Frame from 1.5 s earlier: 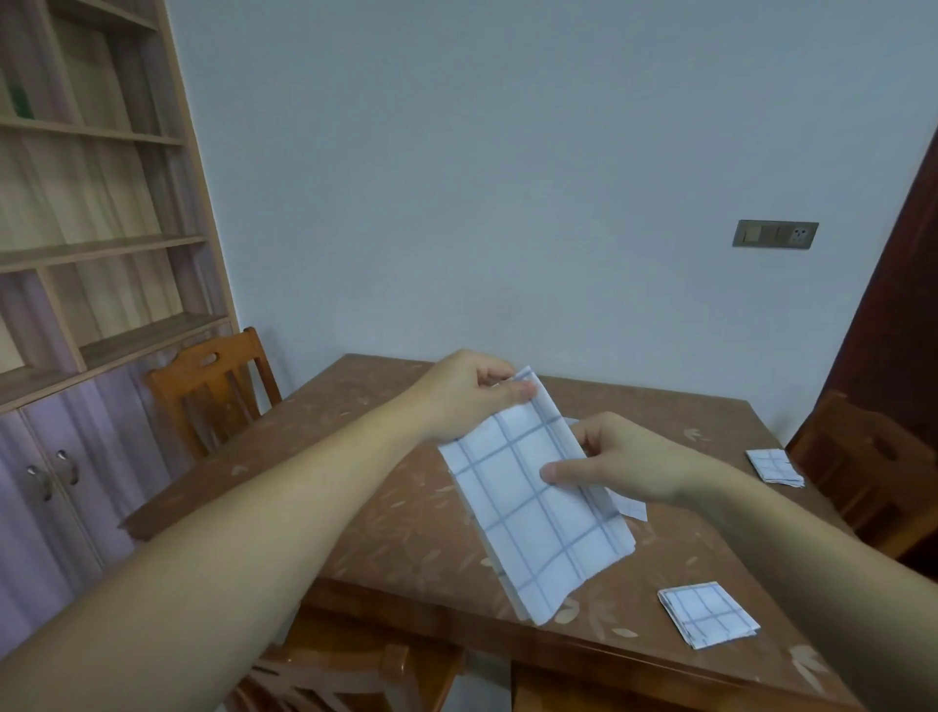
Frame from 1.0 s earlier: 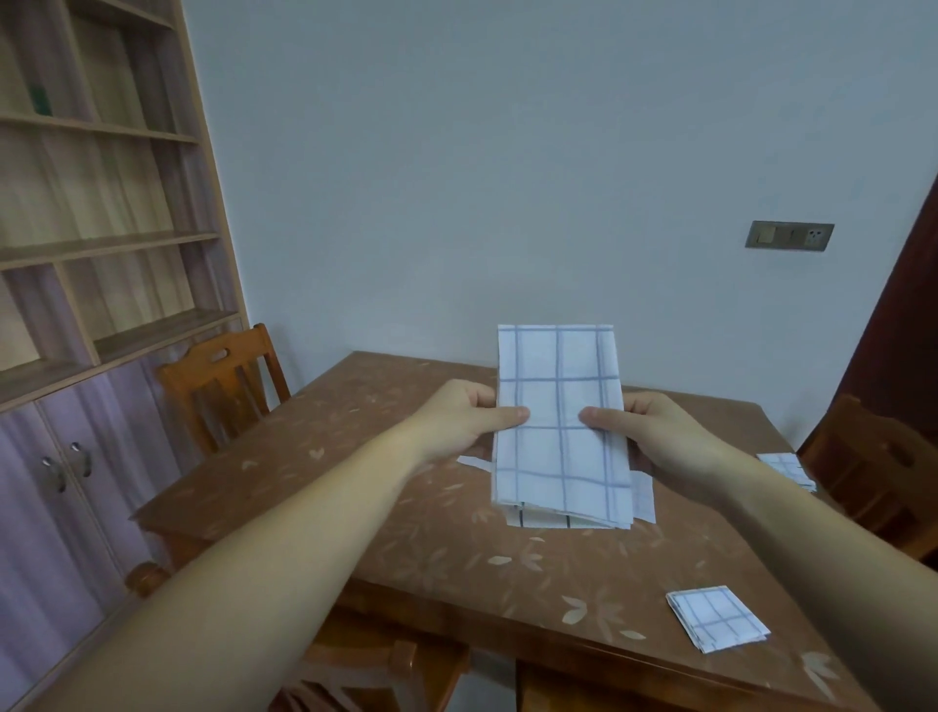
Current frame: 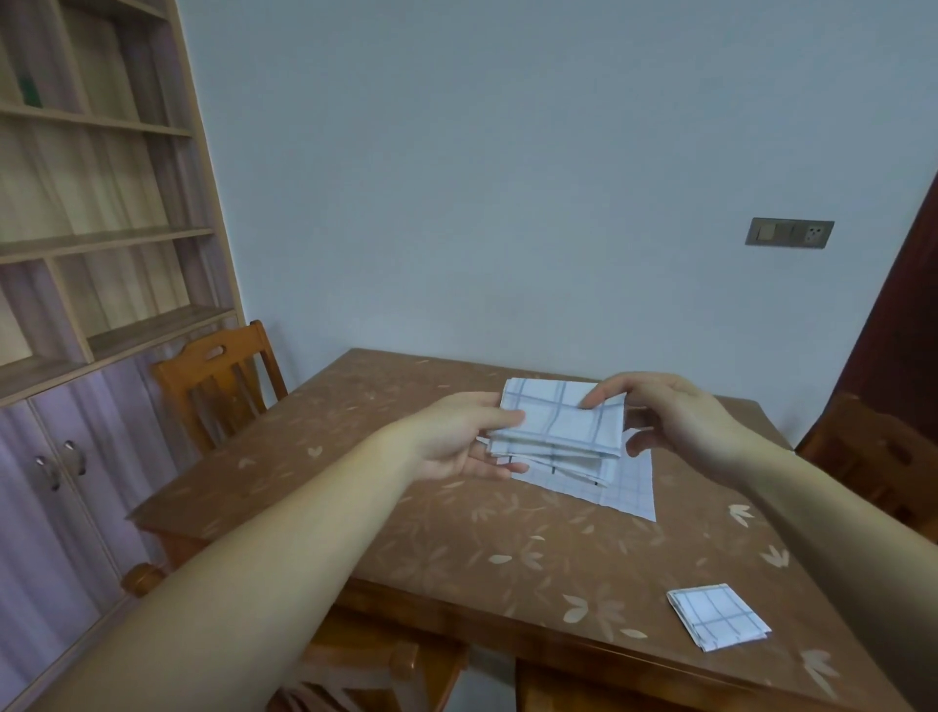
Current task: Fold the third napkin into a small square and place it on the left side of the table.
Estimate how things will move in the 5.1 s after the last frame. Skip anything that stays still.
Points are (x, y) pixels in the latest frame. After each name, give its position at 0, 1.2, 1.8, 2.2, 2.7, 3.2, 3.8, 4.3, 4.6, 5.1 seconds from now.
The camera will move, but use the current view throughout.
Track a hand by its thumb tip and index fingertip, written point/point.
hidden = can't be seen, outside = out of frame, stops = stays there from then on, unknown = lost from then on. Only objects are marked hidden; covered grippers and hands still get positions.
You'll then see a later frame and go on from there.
white checked napkin: (560, 423) (578, 445) (580, 441) (576, 421) (569, 433) (541, 466) (500, 450) (400, 470) (337, 502) (373, 524)
left hand: (523, 409)/(537, 415) (545, 446)/(551, 455) (563, 471)/(564, 479) (579, 450)/(581, 448) (552, 464)/(553, 448) (497, 440)/(507, 449) (459, 404)/(461, 431) (366, 425)/(361, 449) (309, 456)/(303, 483) (338, 499)/(338, 518)
right hand: (629, 396)/(587, 415) (601, 414)/(583, 454) (608, 426)/(620, 452) (627, 405)/(627, 441) (573, 439)/(568, 450) (542, 434)/(542, 440) (520, 406)/(533, 441) (414, 439)/(421, 480) (391, 466)/(385, 491) (386, 509)/(384, 514)

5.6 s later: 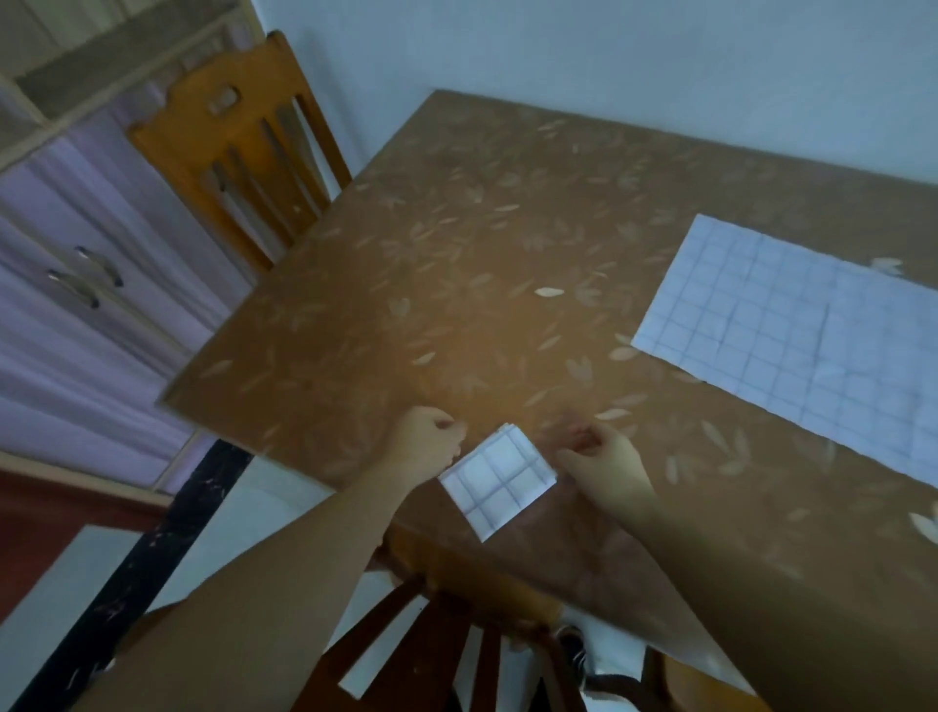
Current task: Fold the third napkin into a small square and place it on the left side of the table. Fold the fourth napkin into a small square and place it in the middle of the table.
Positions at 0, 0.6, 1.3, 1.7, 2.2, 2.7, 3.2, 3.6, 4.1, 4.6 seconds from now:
white checked napkin: (813, 338) (813, 338) (790, 359) (772, 393) (668, 388) (718, 331) outside outside outside outside
left hand: (462, 422)/(462, 446) (729, 401)/(727, 368) (768, 416)/(774, 380) (777, 355)/(784, 356) (698, 289)/(743, 287) outside/(790, 210) unknown
right hand: (561, 454)/(560, 437) (780, 416)/(794, 395) (788, 421)/(798, 388) (847, 382)/(840, 365) (805, 305)/(788, 304) outside unknown

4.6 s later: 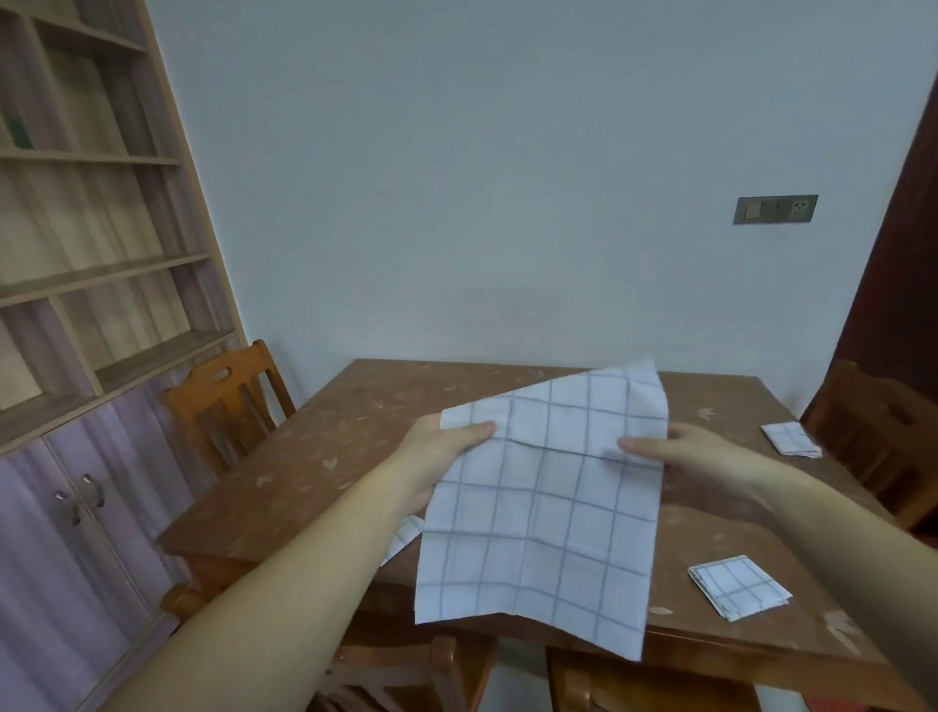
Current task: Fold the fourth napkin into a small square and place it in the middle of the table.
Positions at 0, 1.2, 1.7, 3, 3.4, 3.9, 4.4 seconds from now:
white checked napkin: (545, 506) (550, 477) (543, 480) (590, 489) (566, 512) (572, 453) (584, 476)
left hand: (494, 429)/(495, 426) (469, 436)/(462, 397) (445, 431)/(447, 436) (544, 471)/(538, 481) (528, 451)/(529, 472) (521, 417)/(531, 429) (515, 440)/(499, 402)
right hand: (614, 446)/(600, 439) (636, 424)/(634, 407) (629, 403)/(634, 413) (587, 364)/(578, 379) (627, 429)/(631, 449) (612, 451)/(598, 459) (625, 429)/(632, 404)

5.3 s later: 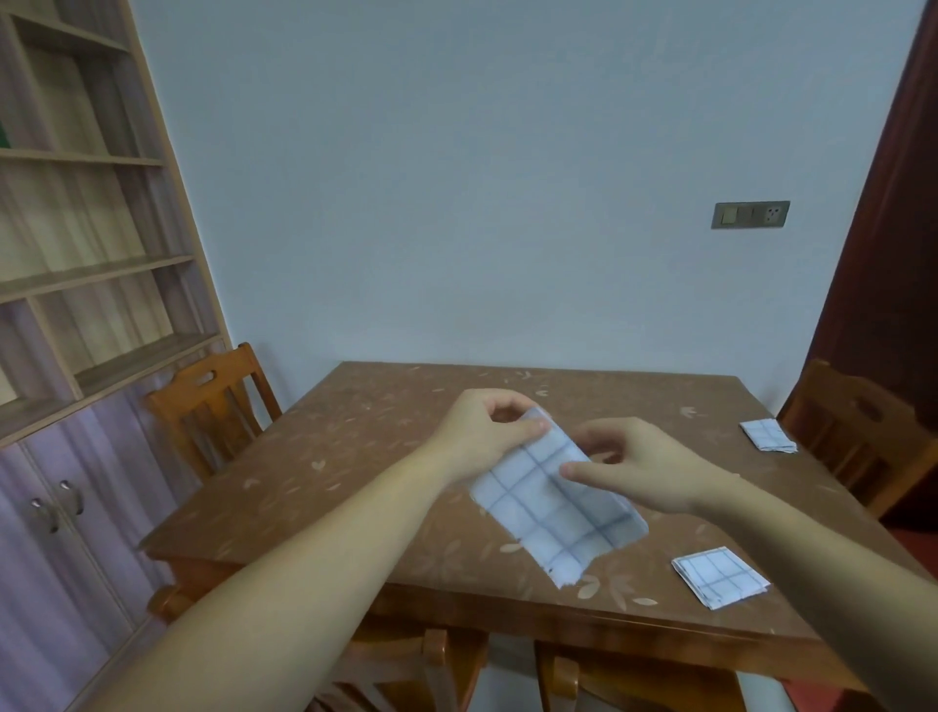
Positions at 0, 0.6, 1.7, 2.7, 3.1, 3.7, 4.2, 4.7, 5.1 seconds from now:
white checked napkin: (558, 502) (549, 493) (555, 521) (534, 435) (549, 443) (553, 454) (554, 444) (553, 446) (582, 472)
left hand: (544, 422)/(546, 422) (543, 437)/(527, 441) (551, 422)/(543, 436) (486, 320)/(484, 332) (523, 431)/(526, 442) (520, 420)/(523, 423) (515, 402)/(516, 408) (533, 392)/(532, 400) (579, 414)/(565, 403)
right hand: (561, 469)/(572, 471) (562, 412)/(547, 426) (566, 432)/(560, 449) (553, 438)/(547, 450) (571, 427)/(558, 440) (595, 416)/(586, 398) (597, 411)/(597, 398) (612, 434)/(607, 441) (574, 412)/(611, 449)

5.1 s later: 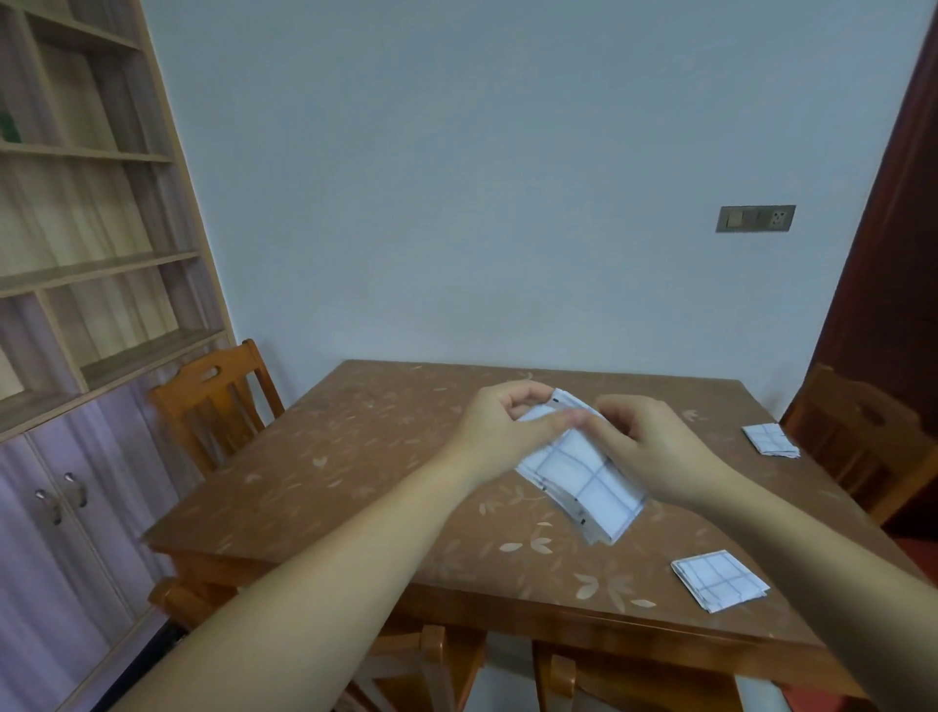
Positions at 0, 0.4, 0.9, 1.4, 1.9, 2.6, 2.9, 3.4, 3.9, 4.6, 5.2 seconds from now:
white checked napkin: (582, 470) (570, 428) (564, 415) (559, 402) (584, 425) (600, 421) (599, 447) (575, 417) (575, 476) (578, 416) (481, 494)
left hand: (579, 413)/(566, 401) (540, 402)/(539, 375) (540, 396)/(538, 375) (532, 390)/(528, 373) (571, 466)/(582, 453) (578, 451)/(576, 456) (569, 460)/(564, 471) (527, 358)/(541, 390) (562, 382)/(558, 404) (562, 401)/(563, 405) (468, 471)/(464, 475)
right hand: (575, 411)/(611, 448) (618, 391)/(592, 390) (616, 402)/(593, 382) (621, 402)/(600, 397) (601, 416)/(598, 407) (626, 379)/(609, 392) (603, 412)/(603, 393) (604, 353)/(629, 409) (566, 385)/(570, 426) (612, 354)/(627, 408) (487, 445)/(503, 472)

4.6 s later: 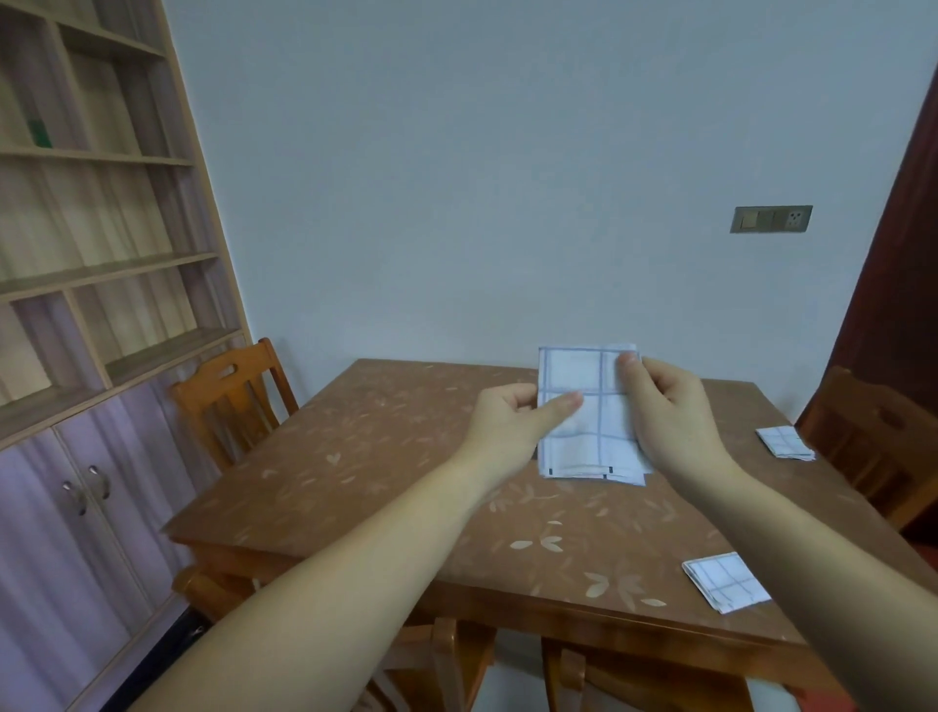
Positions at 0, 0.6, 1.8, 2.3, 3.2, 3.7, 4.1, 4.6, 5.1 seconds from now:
white checked napkin: (589, 413) (495, 489) (104, 481) (161, 427) (282, 411) (312, 402) (318, 405) (319, 402) (315, 397)
left hand: (574, 398)/(574, 402) (481, 465)/(477, 469) outside (84, 440)/(96, 428) (245, 404)/(254, 398) (297, 411)/(309, 403) (303, 417)/(310, 413) (305, 414)/(308, 412) (302, 410)/(303, 404)
right hand: (623, 352)/(638, 405) (499, 441)/(515, 467) (120, 480)/(119, 493) (169, 428)/(166, 434) (280, 417)/(282, 418) (304, 412)/(308, 414) (323, 412)/(324, 416) (327, 407)/(328, 411) (319, 406)/(324, 404)

